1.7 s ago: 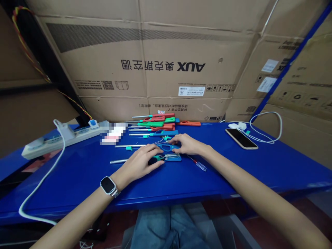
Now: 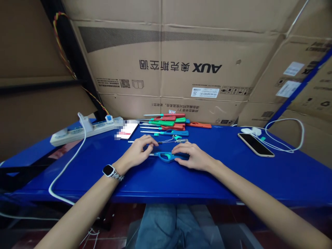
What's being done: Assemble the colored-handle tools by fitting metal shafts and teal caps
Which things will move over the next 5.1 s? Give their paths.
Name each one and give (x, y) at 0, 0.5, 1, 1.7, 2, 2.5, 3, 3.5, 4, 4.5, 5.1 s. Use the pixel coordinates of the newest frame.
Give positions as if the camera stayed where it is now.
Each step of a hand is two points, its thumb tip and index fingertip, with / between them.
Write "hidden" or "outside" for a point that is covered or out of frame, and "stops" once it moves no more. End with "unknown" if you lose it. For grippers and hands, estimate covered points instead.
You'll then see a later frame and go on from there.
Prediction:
blue lighter body with metal shaft: (163, 157) (163, 157) (163, 157) (163, 157) (163, 158) (164, 156) (164, 157) (163, 157) (163, 137) (138, 133) (152, 141)
blue handle cover: (171, 156) (170, 157) (172, 156) (174, 156) (174, 157) (174, 156) (174, 156) (173, 157) (170, 147) (133, 148) hidden
left hand: (153, 144)/(158, 147) (161, 156)/(163, 151) (171, 162)/(171, 154) (170, 163)/(169, 155) (170, 163)/(169, 154) (172, 162)/(171, 155) (170, 162)/(171, 153) (166, 159)/(167, 156) (165, 133)/(164, 141) (148, 125)/(148, 128) (157, 142)/(158, 142)
right hand: (176, 159)/(171, 156) (175, 160)/(172, 159) (177, 160)/(173, 154) (179, 160)/(176, 155) (180, 160)/(177, 155) (179, 161)/(178, 155) (176, 160)/(180, 159) (176, 162)/(177, 160) (174, 148)/(174, 155) (163, 135)/(162, 135) (169, 133)/(166, 129)

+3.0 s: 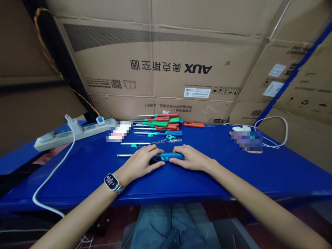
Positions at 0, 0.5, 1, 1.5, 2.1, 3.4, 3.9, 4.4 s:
blue lighter body with metal shaft: (158, 158) (157, 158) (156, 137) (131, 134) (145, 142) (148, 145) (156, 145) (153, 146)
blue handle cover: (168, 156) (166, 158) (163, 147) (125, 149) hidden hidden hidden hidden
teal cap: hidden hidden hidden hidden hidden (179, 131) (163, 142) (159, 144)
left hand: (164, 163)/(165, 153) (160, 159)/(161, 156) (158, 133)/(158, 142) (141, 126)/(141, 129) (151, 143)/(152, 143) (153, 148)/(153, 145) (160, 147)/(160, 147) (160, 149)/(163, 148)
right hand: (170, 160)/(174, 159) (170, 162)/(171, 160) (167, 148)/(167, 155) (157, 136)/(156, 136) (162, 133)/(160, 129) (178, 129)/(181, 130) (163, 138)/(165, 139) (160, 143)/(162, 143)

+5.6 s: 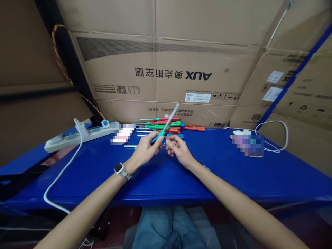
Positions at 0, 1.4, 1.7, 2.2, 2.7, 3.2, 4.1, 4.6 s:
blue lighter body with metal shaft: (157, 138) (154, 160) stops
teal cap: (162, 133) hidden hidden hidden hidden (144, 162) stops
small clear-handled screwdriver: (205, 167) (205, 167) (205, 167) (197, 163) (186, 154) (175, 134) (159, 138) (165, 136)
left hand: (165, 137)/(164, 141) (172, 154)/(170, 155) (172, 149)/(169, 152) (174, 146)/(172, 148) (170, 144)/(174, 142) (161, 141)/(161, 145) (149, 129)/(150, 138) (155, 137)/(154, 140)
right hand: (165, 141)/(166, 143) (182, 151)/(182, 148) (184, 155)/(188, 152) (184, 151)/(185, 153) (176, 149)/(175, 149) (171, 131)/(170, 129) (157, 137)/(158, 138) (166, 131)/(168, 134)

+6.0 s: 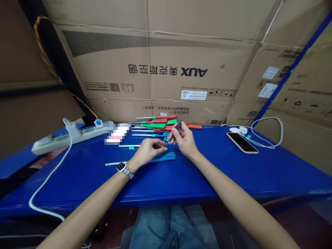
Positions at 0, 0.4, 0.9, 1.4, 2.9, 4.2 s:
left hand: (168, 149)/(167, 147) (170, 159)/(168, 154) (169, 159)/(166, 154) (168, 159)/(165, 155) (175, 126)/(175, 125) (176, 130)/(172, 131)
right hand: (172, 128)/(173, 130) (170, 131)/(173, 134) (167, 133)/(170, 136) (165, 136)/(169, 138) (169, 133)/(170, 133) (165, 135)/(173, 134)

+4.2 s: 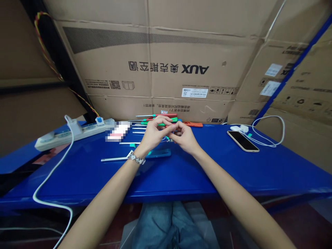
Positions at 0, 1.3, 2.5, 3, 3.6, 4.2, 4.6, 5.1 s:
small clear-handled screwdriver: (173, 129) (170, 135) (171, 134) (171, 134) (171, 134) (170, 135) (171, 134) (184, 153)
left hand: (176, 127)/(173, 128) (169, 156)/(169, 150) (169, 156)/(170, 149) (168, 156)/(170, 149) (168, 156)/(170, 149) (168, 156)/(170, 149) (168, 156)/(170, 149) (155, 161)/(155, 148)
right hand: (165, 133)/(174, 132) (171, 128)/(164, 124) (169, 126)/(170, 127) (170, 126)/(169, 126) (169, 126)/(172, 129) (168, 127)/(166, 131) (166, 128)/(173, 130) (171, 145)/(173, 146)

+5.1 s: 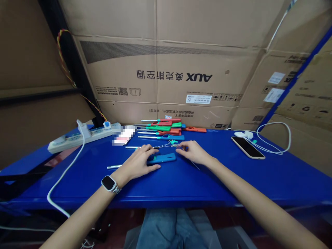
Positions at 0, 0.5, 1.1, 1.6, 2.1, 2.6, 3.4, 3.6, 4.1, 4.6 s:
blue lighter body with metal shaft: (151, 160) (157, 151) (162, 124) (167, 124) (164, 124) stops
blue handle cover: (162, 158) (166, 151) (168, 124) (175, 124) (171, 124) stops
orange handle shell half: (196, 129) (196, 129) (196, 129) (196, 129) (199, 126) (204, 129) (164, 159) (163, 156) (165, 143) (169, 143)
orange handle shell half: (196, 131) (196, 131) (196, 131) (196, 131) (197, 128) (203, 132) (165, 161) (164, 161) (161, 160) (160, 152)
left hand: (161, 165)/(161, 152) (162, 155)/(165, 146) (156, 127)/(161, 124) (164, 125)/(167, 123) (190, 131)/(192, 127) (196, 132)/(194, 131) (163, 165)/(164, 156) (162, 165)/(163, 150) (150, 139)/(151, 141) (146, 147)/(147, 151)
right hand: (176, 150)/(178, 151) (170, 158)/(166, 148) (169, 126)/(169, 123) (186, 126)/(181, 122) (196, 132)/(195, 126) (203, 135)/(198, 130) (166, 165)/(165, 159) (167, 157)/(165, 156) (173, 147)/(175, 142) (175, 149)/(175, 146)

